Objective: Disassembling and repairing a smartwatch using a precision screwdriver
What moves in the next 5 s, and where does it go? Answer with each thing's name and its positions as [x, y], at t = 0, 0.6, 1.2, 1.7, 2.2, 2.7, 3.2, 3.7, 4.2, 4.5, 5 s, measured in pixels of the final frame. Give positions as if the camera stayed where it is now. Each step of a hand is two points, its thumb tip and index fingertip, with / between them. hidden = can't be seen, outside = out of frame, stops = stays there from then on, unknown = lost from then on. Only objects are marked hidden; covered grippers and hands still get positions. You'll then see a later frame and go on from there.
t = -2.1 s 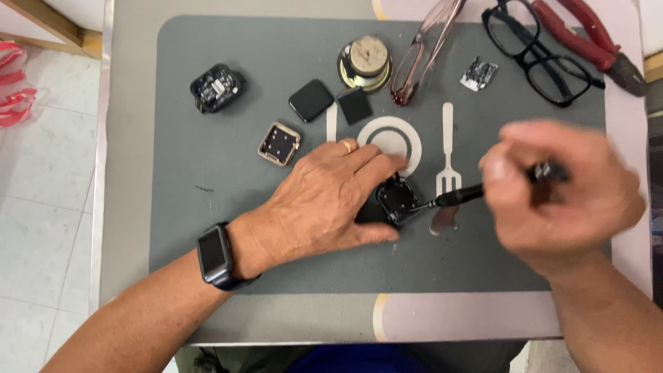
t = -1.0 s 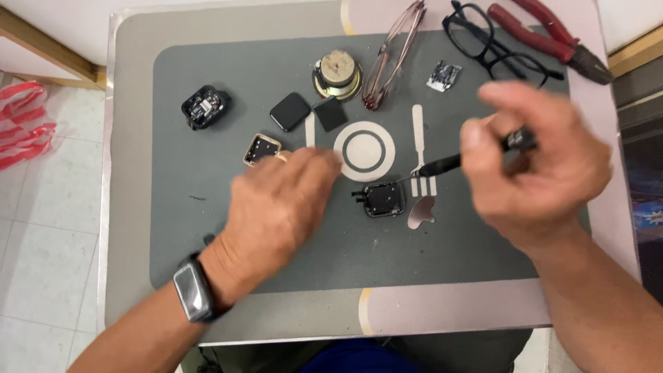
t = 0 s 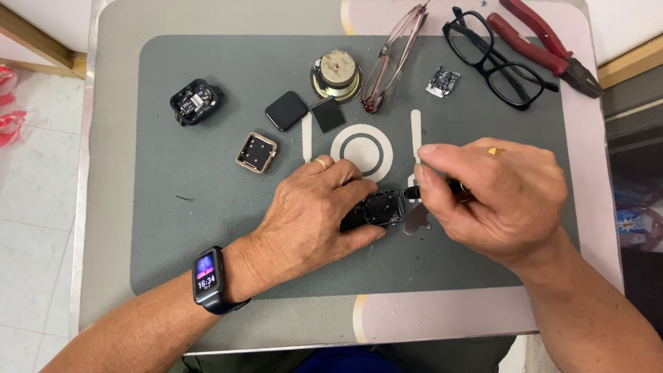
black precision screwdriver: [440, 190] [430, 201] [432, 195] [424, 184] [435, 200] [433, 180] [440, 199] [435, 186] [442, 207] [443, 208] [430, 189]
right hand: [425, 154]/[430, 152] [415, 164]/[369, 158] [394, 172]/[381, 155] [412, 168]/[375, 158] [405, 169]/[378, 166] [414, 160]/[391, 153] [406, 167]/[387, 162] [415, 161]/[392, 158] [403, 173]/[382, 167] [414, 180]/[375, 174] [396, 173]/[395, 158]

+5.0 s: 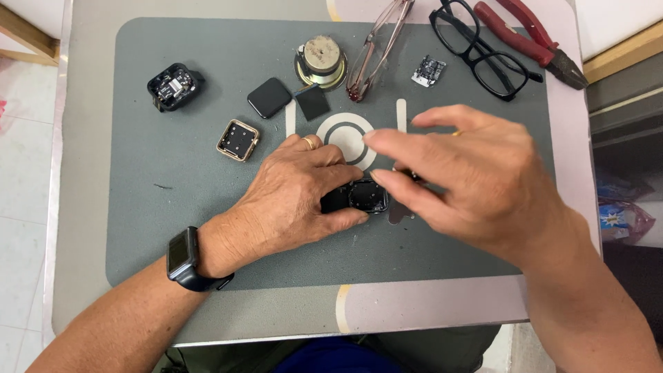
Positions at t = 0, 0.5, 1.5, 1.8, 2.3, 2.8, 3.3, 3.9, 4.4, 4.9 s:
right hand: [378, 160]/[377, 143] [401, 170]/[357, 157] [403, 168]/[367, 135] [406, 152]/[373, 139] [383, 159]/[370, 155] [400, 153]/[371, 146] [391, 157]/[378, 143] [386, 163]/[371, 154] [412, 156]/[377, 133] [380, 166]/[369, 157]

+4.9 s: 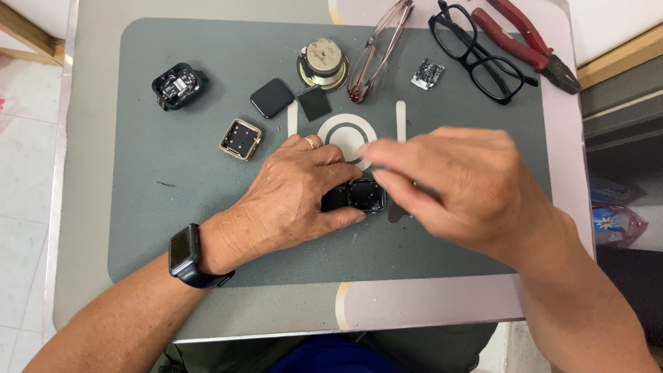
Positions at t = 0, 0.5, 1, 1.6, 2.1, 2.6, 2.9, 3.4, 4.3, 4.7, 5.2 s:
black precision screwdriver: [414, 182] [410, 169] [407, 173] [403, 177] [411, 169] [406, 183] [403, 179] [413, 167] [410, 172] [415, 170] [400, 179]
right hand: [380, 165]/[370, 156] [398, 152]/[372, 135] [386, 163]/[370, 151] [381, 167]/[363, 152] [382, 160]/[376, 126] [383, 171]/[364, 159] [390, 167]/[365, 155] [397, 146]/[382, 133] [378, 159]/[382, 135] [380, 150]/[388, 136] [408, 173]/[358, 149]

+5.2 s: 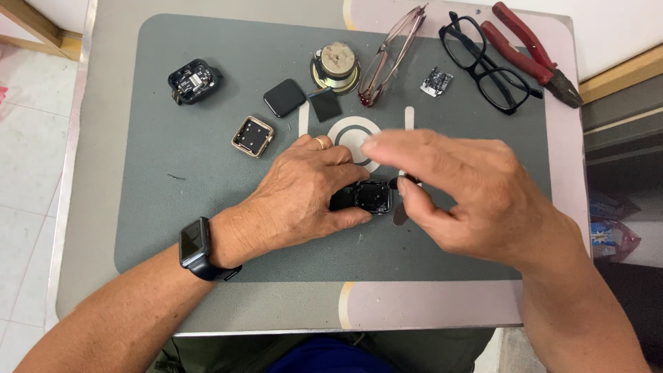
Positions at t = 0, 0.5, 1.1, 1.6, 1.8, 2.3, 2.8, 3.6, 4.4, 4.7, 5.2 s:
black precision screwdriver: [412, 179] [427, 172] [423, 173] [407, 185] [420, 174] [408, 184] [416, 173] [409, 184] [421, 176] [420, 179] [411, 180]
left hand: [369, 220]/[367, 178] [369, 218]/[369, 177] [365, 219]/[359, 183] [361, 215]/[350, 189] [363, 215]/[357, 185] [363, 216]/[354, 187] [363, 217]/[359, 184] stops
right hand: [419, 175]/[374, 148] [404, 151]/[400, 139] [395, 160]/[399, 145] [408, 178]/[367, 159] [402, 157]/[387, 146] [390, 177]/[374, 161] [415, 166]/[381, 143] [396, 168]/[372, 159] [403, 154]/[388, 147] [390, 162]/[386, 150] [412, 175]/[376, 150]

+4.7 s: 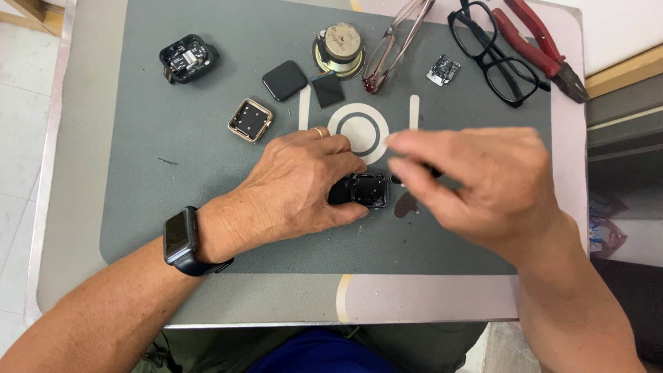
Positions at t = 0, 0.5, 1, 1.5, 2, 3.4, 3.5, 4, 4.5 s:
black precision screwdriver: [427, 171] [418, 172] [424, 173] [416, 172] [424, 173] [415, 174] [421, 168] [409, 179] [413, 173]
right hand: [396, 152]/[393, 140] [418, 167]/[383, 138] [391, 153]/[404, 139] [415, 166]/[389, 133] [389, 157]/[401, 136] [379, 173]/[383, 141] [405, 147]/[388, 131] [379, 177]/[377, 155] [420, 170]/[379, 149]

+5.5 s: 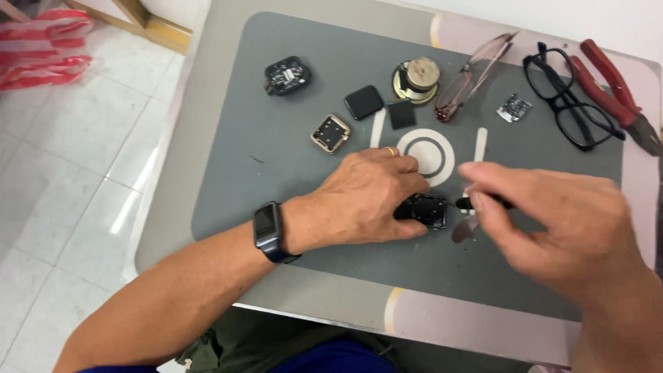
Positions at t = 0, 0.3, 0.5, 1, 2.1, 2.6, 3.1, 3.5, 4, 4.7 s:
black precision screwdriver: [491, 202] [488, 200] [493, 201] [487, 203] [518, 215] [516, 224] [509, 204] [511, 211] [503, 212] [488, 185]
black square smartwatch casing: [429, 210] [429, 210] [426, 212] [429, 214] [434, 218] [434, 218] [434, 218] [434, 218] [424, 209] [415, 194]
right hand: [487, 189]/[472, 174] [493, 197]/[469, 168] [475, 182]/[475, 171] [488, 193]/[466, 172] [489, 181]/[476, 170] [488, 197]/[478, 173] [473, 194]/[480, 177] [476, 188]/[478, 177] [477, 192]/[459, 174] [463, 176]/[473, 177]

